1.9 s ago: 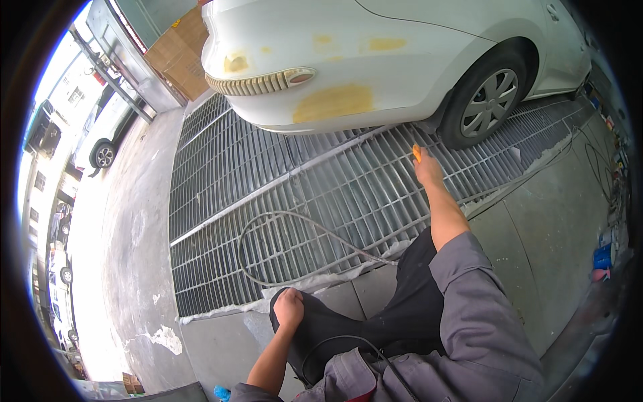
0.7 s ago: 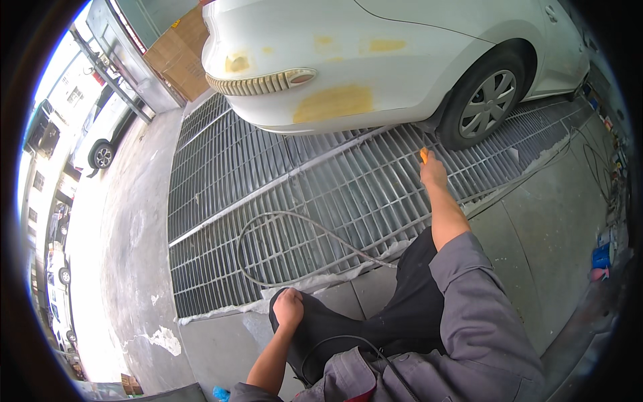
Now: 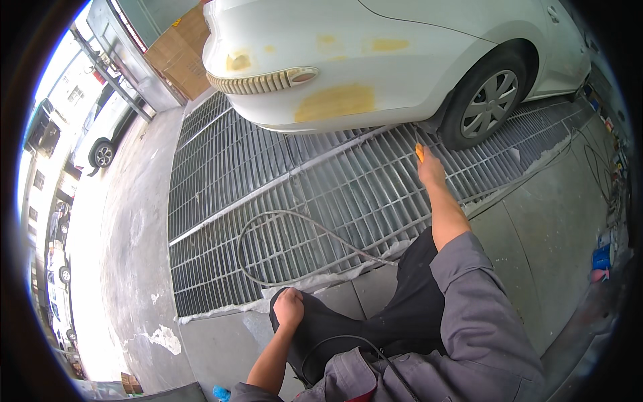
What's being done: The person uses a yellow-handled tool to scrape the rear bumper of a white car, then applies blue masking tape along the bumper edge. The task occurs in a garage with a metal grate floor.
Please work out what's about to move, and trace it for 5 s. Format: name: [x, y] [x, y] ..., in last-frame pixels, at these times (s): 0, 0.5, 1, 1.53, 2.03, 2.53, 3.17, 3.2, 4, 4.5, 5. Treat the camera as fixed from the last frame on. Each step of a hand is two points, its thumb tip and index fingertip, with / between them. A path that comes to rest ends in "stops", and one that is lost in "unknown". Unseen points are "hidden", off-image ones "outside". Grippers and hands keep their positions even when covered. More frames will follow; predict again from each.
orange-handled air blow gun with hose: [420, 152] [416, 152] [415, 153] [424, 152] [430, 149] [437, 141] [444, 132] [440, 132] [386, 60] [360, 21] [412, 70]
left hand: [294, 296]/[298, 298] [295, 296]/[299, 298] [294, 297]/[298, 298] [295, 295]/[299, 297] [297, 292]/[301, 294] [298, 290]/[302, 292] [301, 288]/[305, 289] [301, 288]/[305, 289] [304, 285]/[309, 287] stops
right hand: [419, 162]/[425, 148] [416, 161]/[421, 148] [414, 162]/[420, 147] [422, 160]/[429, 146] [427, 160]/[436, 144] [433, 152]/[442, 137] [436, 143]/[447, 123] [433, 142]/[443, 121] [383, 73]/[387, 50] [363, 35]/[369, 14] [410, 83]/[416, 59]

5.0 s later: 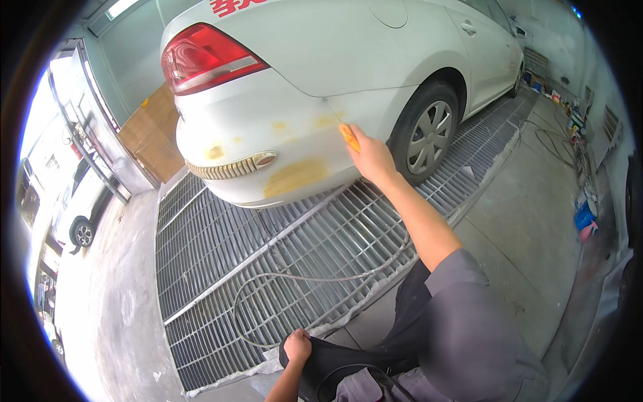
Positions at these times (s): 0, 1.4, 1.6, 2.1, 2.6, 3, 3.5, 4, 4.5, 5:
orange-handled air blow gun with hose: [349, 136] [428, 113] [383, 121] [298, 104] [317, 122] [353, 136] [386, 129] [387, 128] [352, 145] [378, 138]
left hand: [303, 337]/[307, 337] [305, 335]/[308, 336] [305, 335]/[308, 336] [305, 336]/[308, 337] [302, 337]/[306, 338] [303, 336]/[307, 336] [303, 335]/[307, 336] [306, 333]/[309, 334] [304, 333]/[308, 335] [273, 330]/[276, 331]
right hand: [349, 147]/[350, 126] [424, 122]/[431, 107] [382, 130]/[385, 110] [302, 116]/[303, 94] [322, 131]/[322, 117] [356, 142]/[355, 129] [386, 139]/[391, 122] [387, 138]/[392, 120] [358, 154]/[357, 134] [378, 147]/[380, 127]

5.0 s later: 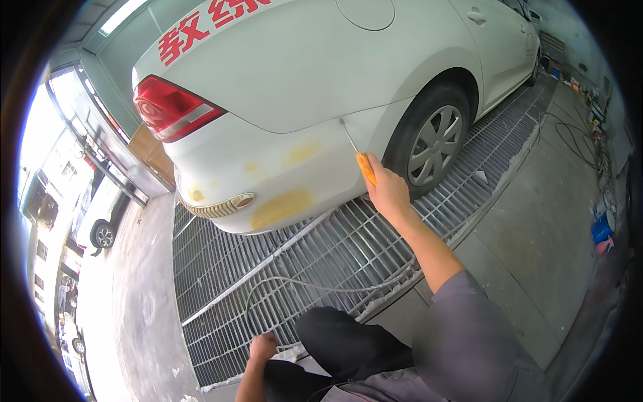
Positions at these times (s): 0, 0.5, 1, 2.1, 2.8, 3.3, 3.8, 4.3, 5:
orange-handled air blow gun with hose: [366, 167] [383, 160] [412, 150] [339, 178] [395, 156] [425, 142] [407, 154] [378, 167] [375, 197]
left hand: [273, 342]/[276, 342] [280, 360]/[284, 362] [278, 352]/[283, 356] [283, 346]/[287, 349] stops
right hand: [366, 177]/[368, 153] [383, 170]/[385, 148] [408, 159]/[413, 138] [345, 185]/[339, 162] [393, 165]/[396, 144] [419, 152]/[425, 132] [404, 163]/[406, 141] [377, 175]/[374, 153] [376, 206]/[367, 184]

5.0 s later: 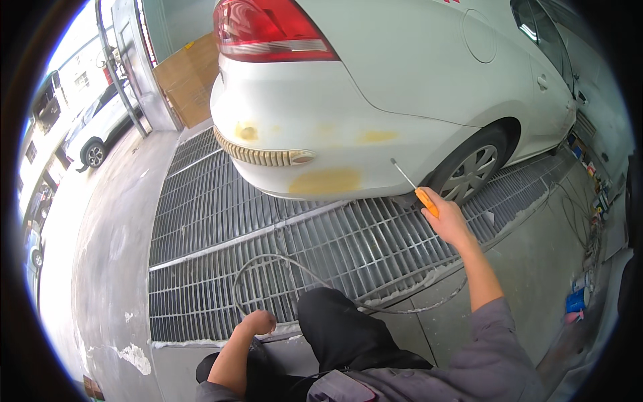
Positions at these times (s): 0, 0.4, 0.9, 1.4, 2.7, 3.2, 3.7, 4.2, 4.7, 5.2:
orange-handled air blow gun with hose: [426, 201] [373, 194] [282, 178] [364, 263] hidden hidden hidden hidden [622, 250] [623, 232]
left hand: [269, 327]/[271, 330] [284, 321]/[284, 323] [284, 316]/[288, 315] [190, 352]/[199, 352] [313, 294]/[314, 296] [452, 191]/[447, 200] [524, 177]/[518, 184] [549, 164]/[548, 171] [555, 157]/[553, 160] [586, 142]/[585, 146]
right hand: [424, 210]/[423, 187] [369, 203]/[362, 180] [275, 188]/[264, 166] [357, 274]/[360, 243] unknown

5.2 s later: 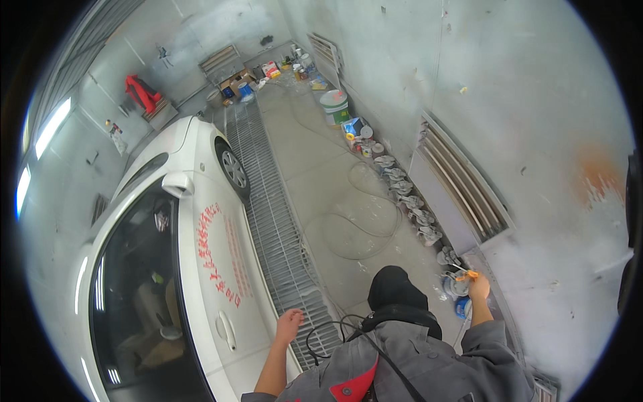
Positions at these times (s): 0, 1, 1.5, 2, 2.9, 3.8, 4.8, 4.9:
orange-handled air blow gun with hose: [470, 274] [382, 180] [346, 172] [340, 168] stops
blue masking film roll with yellow tape edge: [351, 126] [351, 126] [351, 126] [353, 124] [357, 115] [357, 115] [326, 97] [327, 89]
thin yellow masking tape roll: hidden hidden hidden hidden [362, 136] [360, 139] [321, 104] [321, 99]
left hand: [298, 315]/[302, 315] [279, 156]/[281, 158] [304, 150]/[306, 150] [309, 155]/[311, 156] [355, 139]/[355, 136] [354, 140]/[356, 139] [318, 111]/[322, 107] [317, 104]/[321, 102]
right hand: [472, 279]/[474, 275] [380, 179]/[382, 180] [347, 169]/[349, 172] [353, 140]/[359, 146] [365, 132]/[361, 136] [364, 132]/[359, 137] [338, 115]/[335, 120] [338, 105]/[334, 109]

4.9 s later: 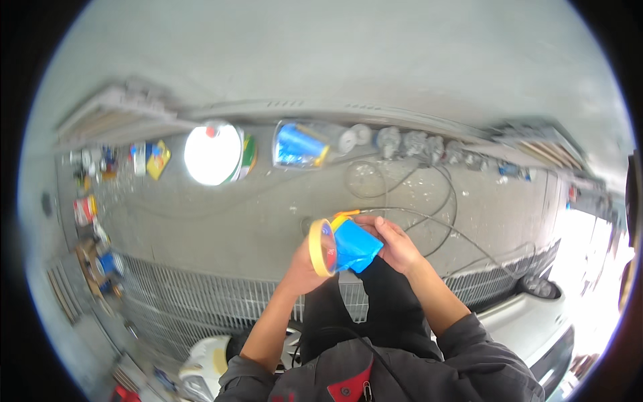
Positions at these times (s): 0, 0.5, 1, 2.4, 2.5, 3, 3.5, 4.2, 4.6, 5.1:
blue masking film roll with yellow tape edge: [354, 245] [490, 313] [541, 340] [609, 245] [613, 242] [610, 242] [609, 254] [604, 270] [597, 273] [584, 272]
thin yellow masking tape roll: [323, 247] [491, 297] [564, 306] [613, 253] [616, 250] [611, 254] [608, 260] [602, 265] [602, 264] [588, 263]
left hand: [341, 268]/[332, 250] [474, 318]/[487, 302] [563, 313]/[557, 315] [609, 247]/[605, 246] [613, 244]/[610, 242] [611, 240]/[608, 245] [608, 251]/[604, 256] [604, 265]/[604, 269] [598, 272]/[597, 275] [582, 273]/[582, 274]
right hand: [378, 217]/[356, 219] [499, 305]/[493, 278] [547, 335]/[543, 326] [612, 258]/[614, 256] [614, 255]/[616, 254] [615, 250]/[614, 248] [609, 255]/[608, 257] [603, 264]/[602, 268] [598, 269]/[596, 273] [584, 270]/[582, 270]

